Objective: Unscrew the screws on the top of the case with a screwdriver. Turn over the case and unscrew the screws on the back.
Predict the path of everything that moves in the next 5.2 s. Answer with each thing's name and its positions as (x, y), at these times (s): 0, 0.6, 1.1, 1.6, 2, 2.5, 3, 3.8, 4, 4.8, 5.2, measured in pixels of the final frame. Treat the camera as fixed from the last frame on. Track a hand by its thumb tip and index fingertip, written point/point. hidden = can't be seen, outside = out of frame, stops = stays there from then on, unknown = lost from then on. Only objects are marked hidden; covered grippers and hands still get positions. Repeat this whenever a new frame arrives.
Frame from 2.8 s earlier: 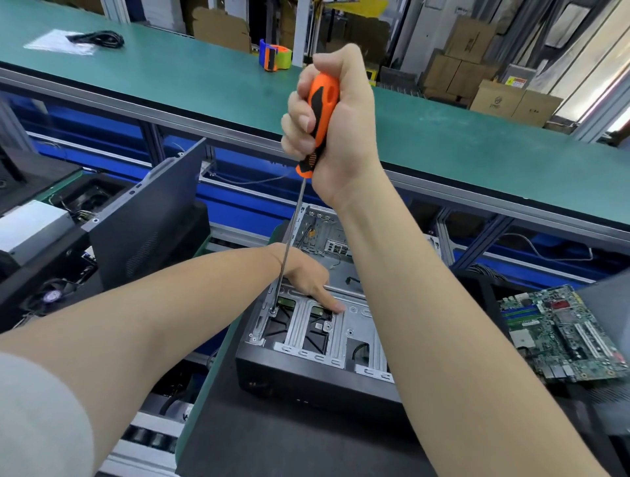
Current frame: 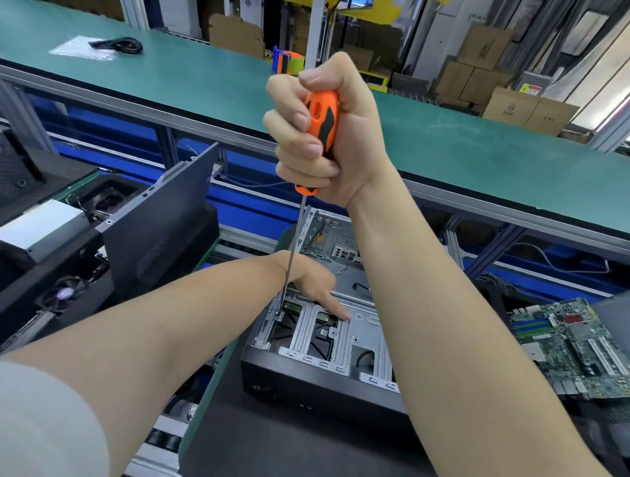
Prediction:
orange and black screwdriver: hidden (313, 175) (329, 165) (353, 157) (364, 162) (464, 199) outside (579, 414) (575, 402) (394, 314) (366, 299)
small screw: (280, 318) (280, 318) (294, 315) (315, 297) (317, 298) hidden hidden hidden hidden hidden hidden

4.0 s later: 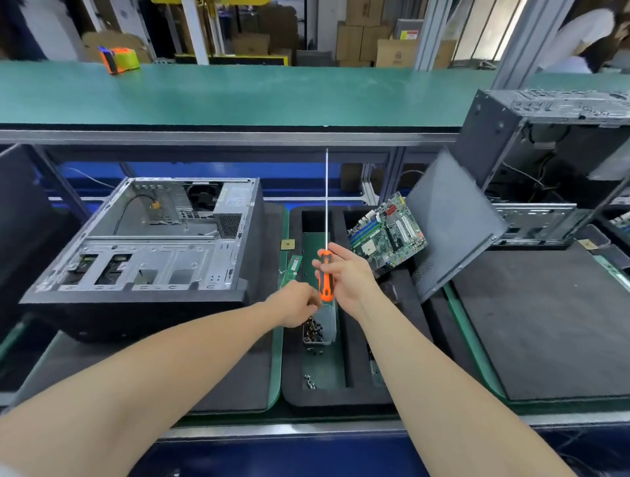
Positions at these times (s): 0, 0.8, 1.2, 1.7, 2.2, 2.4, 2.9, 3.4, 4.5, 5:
orange and black screwdriver: (326, 258) (164, 233) (154, 232) (162, 232) (166, 229) (169, 226) (193, 225) (188, 221) (201, 196) (284, 203)
hard drive with green circuit board: (98, 269) (98, 269) (98, 269) (98, 269) (98, 269) (103, 263) (109, 259) (129, 227) (165, 173) (252, 174)
left hand: (312, 305)/(313, 316) (114, 252)/(133, 226) (132, 233)/(143, 237) (129, 229)/(131, 242) (143, 231)/(130, 238) (142, 228)/(124, 237) (126, 233)/(121, 245) (143, 201)/(149, 215) (142, 157)/(147, 160) (229, 146)/(229, 158)
right hand: (321, 272)/(327, 250) (142, 228)/(140, 223) (146, 225)/(134, 225) (151, 224)/(145, 228) (155, 215)/(154, 224) (159, 201)/(158, 213) (178, 202)/(176, 211) (176, 204)/(168, 206) (187, 169)/(198, 168) (276, 174)/(281, 178)

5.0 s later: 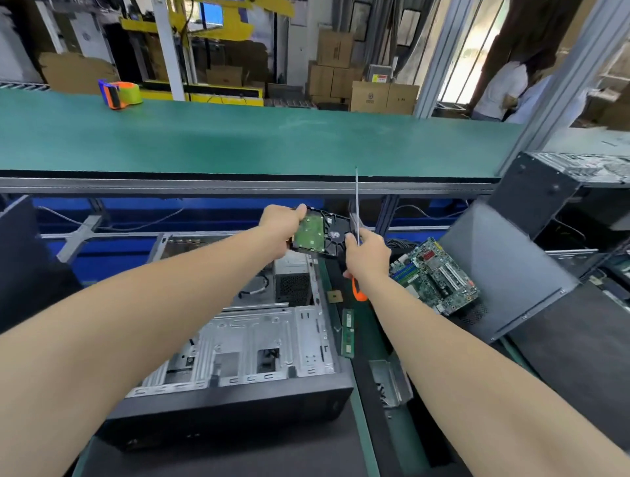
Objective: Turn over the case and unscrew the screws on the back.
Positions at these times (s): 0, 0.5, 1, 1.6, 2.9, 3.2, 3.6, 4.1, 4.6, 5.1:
orange and black screwdriver: (358, 264) (391, 271) (380, 288) (385, 285) (337, 291) (305, 313) (210, 352) outside outside outside
hard drive with green circuit board: (323, 233) (376, 266) (368, 269) (374, 268) (366, 275) stops
left hand: (304, 205)/(299, 217) (372, 238)/(363, 244) (362, 259)/(364, 262) (374, 279)/(375, 266) (338, 270)/(354, 263) (297, 286)/(311, 278) (212, 323)/(214, 338) outside outside outside
right hand: (352, 234)/(351, 237) (371, 253)/(371, 260) (366, 272)/(374, 280) (374, 270)/(376, 270) (349, 256)/(344, 263) (308, 272)/(304, 277) (219, 322)/(209, 327) outside outside outside

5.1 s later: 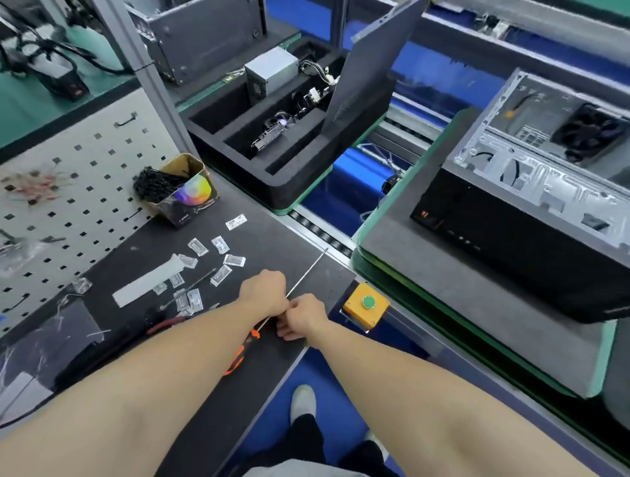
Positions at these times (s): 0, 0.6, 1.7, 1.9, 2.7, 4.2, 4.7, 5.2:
orange and black screwdriver: (253, 336) (269, 327) (269, 327) (269, 327) (269, 327) (269, 327) hidden hidden
open black computer case: (537, 192) (537, 192) (547, 186) (545, 178) (559, 194) (568, 200) (560, 200) (560, 202)
left hand: (281, 300)/(282, 296) (348, 238)/(345, 226) (579, 206)/(573, 185) (561, 191)/(566, 173) (583, 182)/(556, 176) (528, 162)/(535, 136) (548, 195)/(527, 160) (562, 208)/(513, 174)
right hand: (285, 315)/(281, 320) (351, 261)/(342, 259) outside outside/(629, 206) (612, 187)/(619, 205) (629, 253)/outside outside outside

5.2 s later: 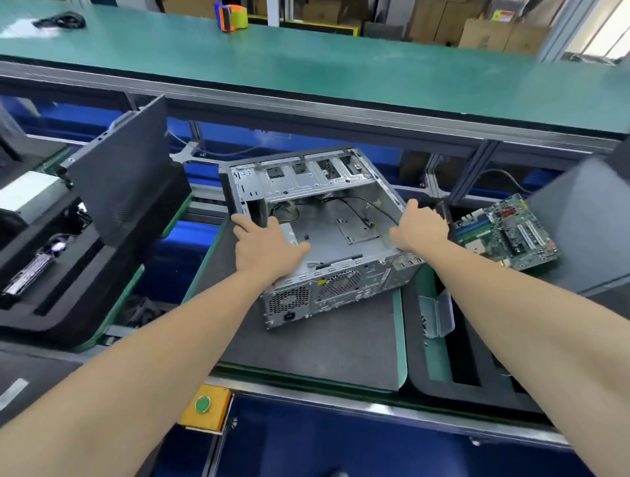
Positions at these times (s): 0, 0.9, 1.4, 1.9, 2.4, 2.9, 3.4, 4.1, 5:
orange and black screwdriver: hidden hidden hidden hidden outside (97, 417) (170, 399) outside (209, 457)
open black computer case: (320, 234) (303, 236) (302, 236) (298, 240) stops
left hand: (307, 245)/(269, 229) (260, 235)/(249, 211) (249, 233)/(238, 211) (136, 403)/(129, 383) (113, 438)/(108, 429) (104, 311)/(105, 321) (215, 254)/(227, 223) (225, 299)/(234, 289) (234, 289)/(247, 281)
right hand: (399, 228)/(414, 213) (371, 261)/(389, 244) (340, 252)/(343, 233) (158, 406)/(158, 403) (133, 449)/(133, 439) (116, 351)/(96, 389) (195, 333)/(173, 369) (218, 422)/(197, 424) (197, 404)/(179, 403)

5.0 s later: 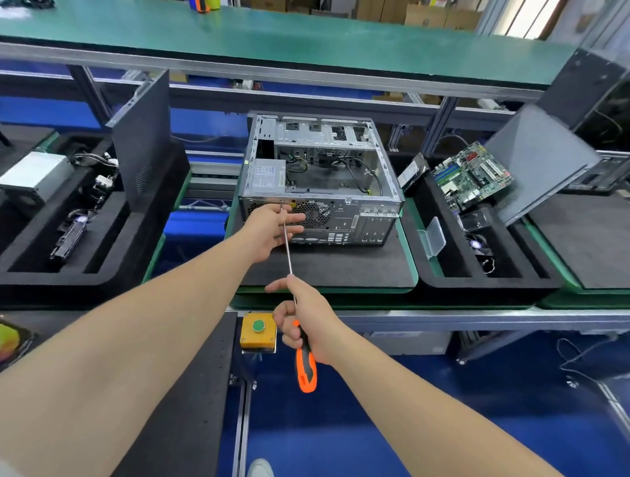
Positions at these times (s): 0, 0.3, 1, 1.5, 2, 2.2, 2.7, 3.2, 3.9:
orange and black screwdriver: (298, 327) (299, 326) (285, 325) (294, 326) (296, 319) (288, 323) (301, 323) (302, 316) (297, 323)
right hand: (285, 288)/(267, 293) (286, 285)/(267, 293) (279, 275)/(255, 289) (290, 277)/(282, 298) (285, 276)/(269, 288) (280, 283)/(269, 300) (295, 288)/(290, 300) (284, 278)/(273, 289) (283, 292)/(276, 302)

